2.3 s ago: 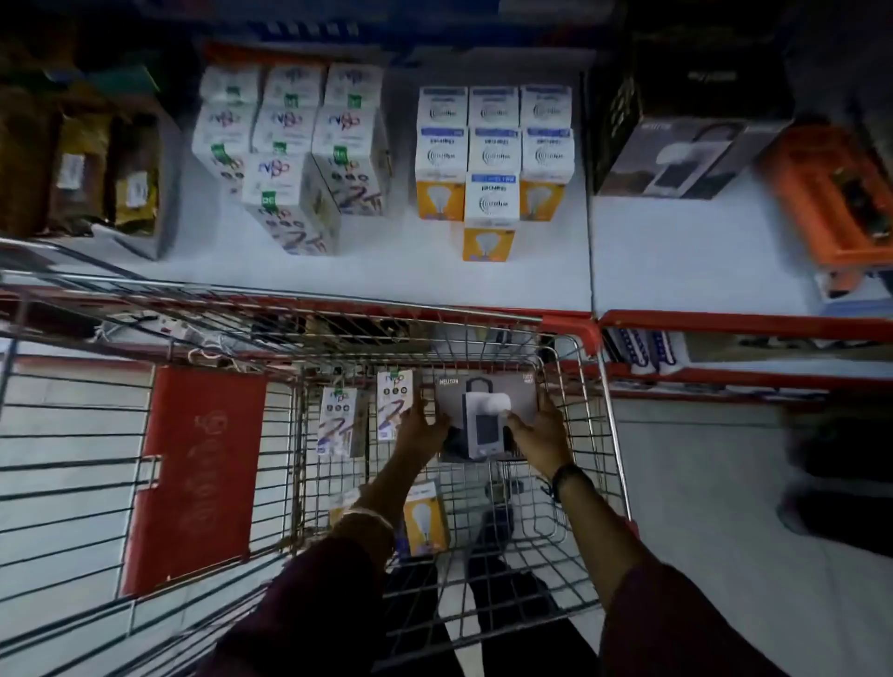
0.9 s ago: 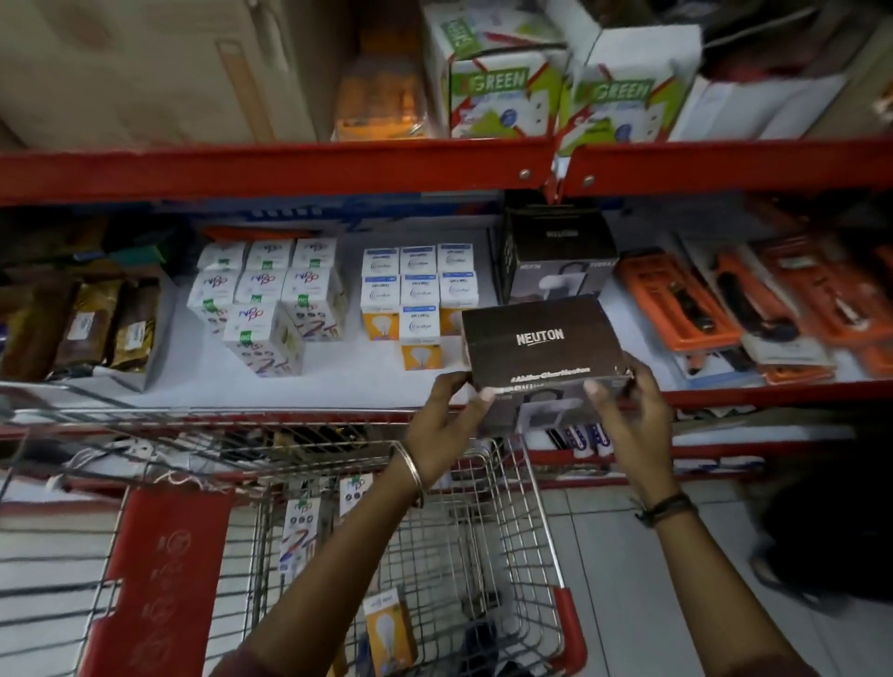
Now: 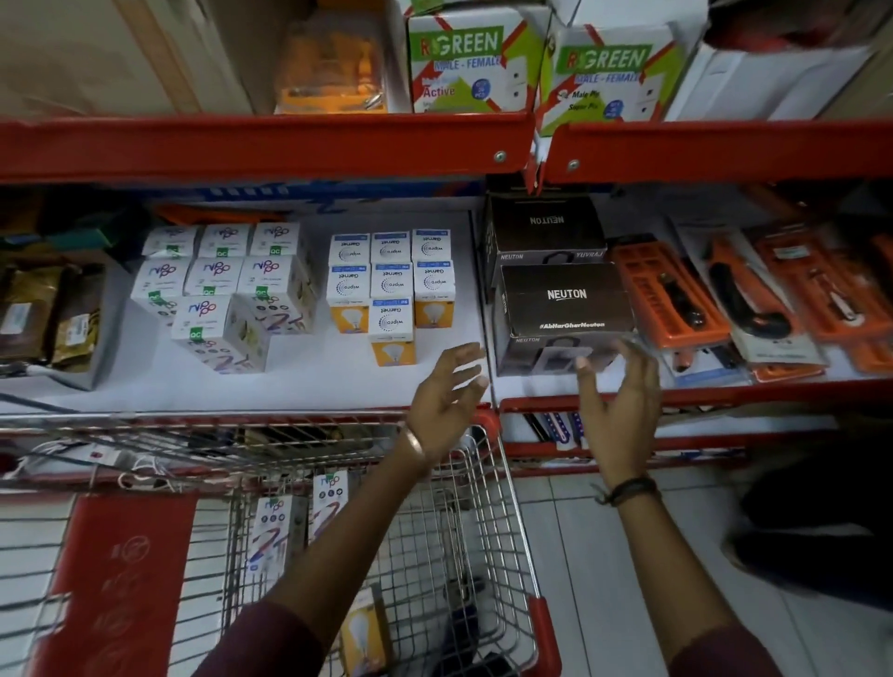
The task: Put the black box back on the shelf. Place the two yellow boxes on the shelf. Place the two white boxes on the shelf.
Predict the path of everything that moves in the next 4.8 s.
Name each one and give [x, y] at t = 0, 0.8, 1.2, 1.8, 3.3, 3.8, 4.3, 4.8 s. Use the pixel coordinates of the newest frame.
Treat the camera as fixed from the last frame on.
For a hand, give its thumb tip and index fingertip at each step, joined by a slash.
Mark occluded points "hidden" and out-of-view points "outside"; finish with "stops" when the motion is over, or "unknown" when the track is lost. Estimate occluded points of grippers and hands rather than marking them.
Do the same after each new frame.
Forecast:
yellow light bulb box: [278, 646] [278, 646] [278, 640] [273, 568] [335, 339] stops
yellow light bulb box: [364, 632] [364, 632] [357, 637] [383, 545] [448, 337] [458, 336] stops
white Nippo box: [274, 532] [274, 532] [274, 532] [274, 532] [274, 532] [274, 532] [283, 516] [256, 516]
white Nippo box: [329, 503] [329, 503] [329, 503] [329, 503] [329, 503] [329, 503] [323, 496] [309, 504]
left hand: [485, 376]/[480, 350] [300, 612]/[272, 596] [306, 618]/[285, 608] [302, 563]/[282, 524] [354, 362]/[323, 329] [268, 502]/[256, 484] [295, 515]/[274, 490] [270, 515]/[248, 485]
right hand: [582, 358]/[610, 340] [344, 585]/[376, 553] [325, 625]/[368, 568] [361, 556]/[390, 509] [410, 362]/[453, 340] [316, 495]/[345, 472] [308, 509]/[334, 465] [298, 511]/[326, 473]

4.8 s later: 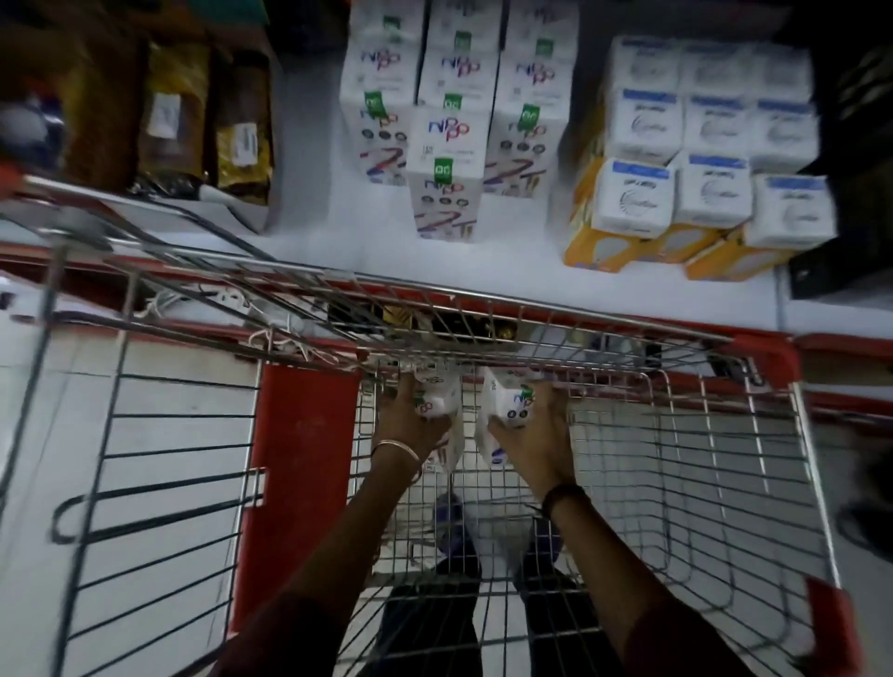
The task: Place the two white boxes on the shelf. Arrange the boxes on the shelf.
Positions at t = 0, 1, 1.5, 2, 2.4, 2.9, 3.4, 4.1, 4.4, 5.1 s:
yellow light bulb box: [767, 228] [767, 228] [767, 228] [767, 228] [767, 228] [767, 228] [767, 228] [748, 222] [741, 215] [785, 205]
white Nippo box: [438, 415] [312, 151] [336, 164] [353, 182] [376, 173] [376, 165] stops
white Nippo box: [505, 415] [604, 172] [529, 183] [527, 182] stops
left hand: [457, 417]/[425, 378] [382, 191]/[254, 126] [386, 207]/[303, 162] [344, 172]/[313, 198] [368, 162]/[371, 192] [371, 149]/[370, 185] [435, 216]/[433, 219] [635, 204]/[597, 212] [630, 198]/[596, 205] [625, 189]/[585, 214]
right hand: [490, 419]/[521, 381] [551, 221]/[630, 190] [495, 221]/[559, 194] [501, 216]/[557, 245] [535, 184]/[528, 219] [526, 171]/[518, 213] [679, 264]/[662, 273] [768, 212]/[716, 238] [762, 206]/[710, 234] [752, 209]/[717, 225]

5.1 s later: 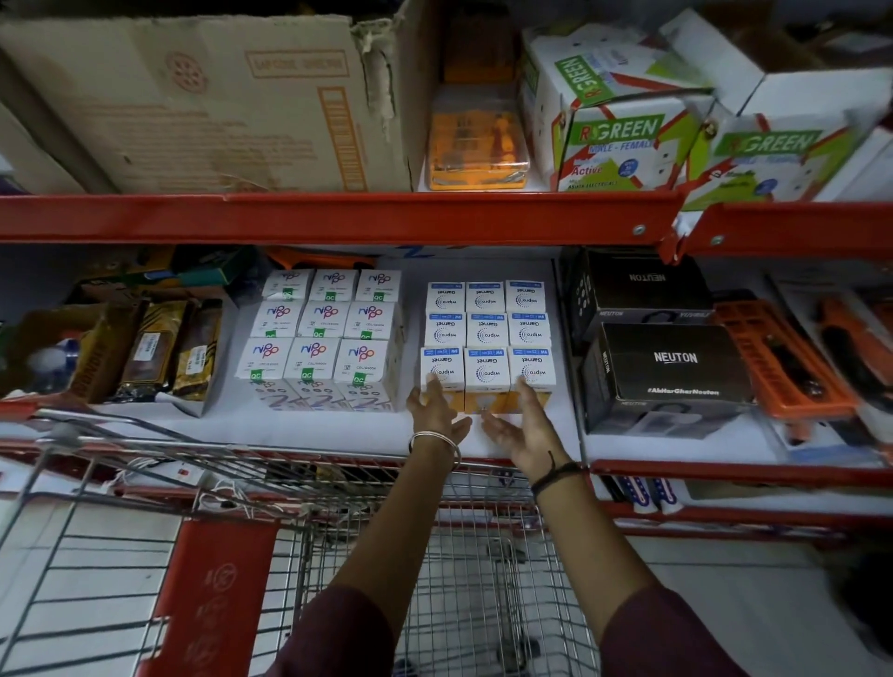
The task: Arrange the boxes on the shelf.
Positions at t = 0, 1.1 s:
left hand: [432, 373]/[425, 386] [480, 393]/[459, 382]
right hand: [513, 380]/[501, 390] [566, 407]/[570, 391]

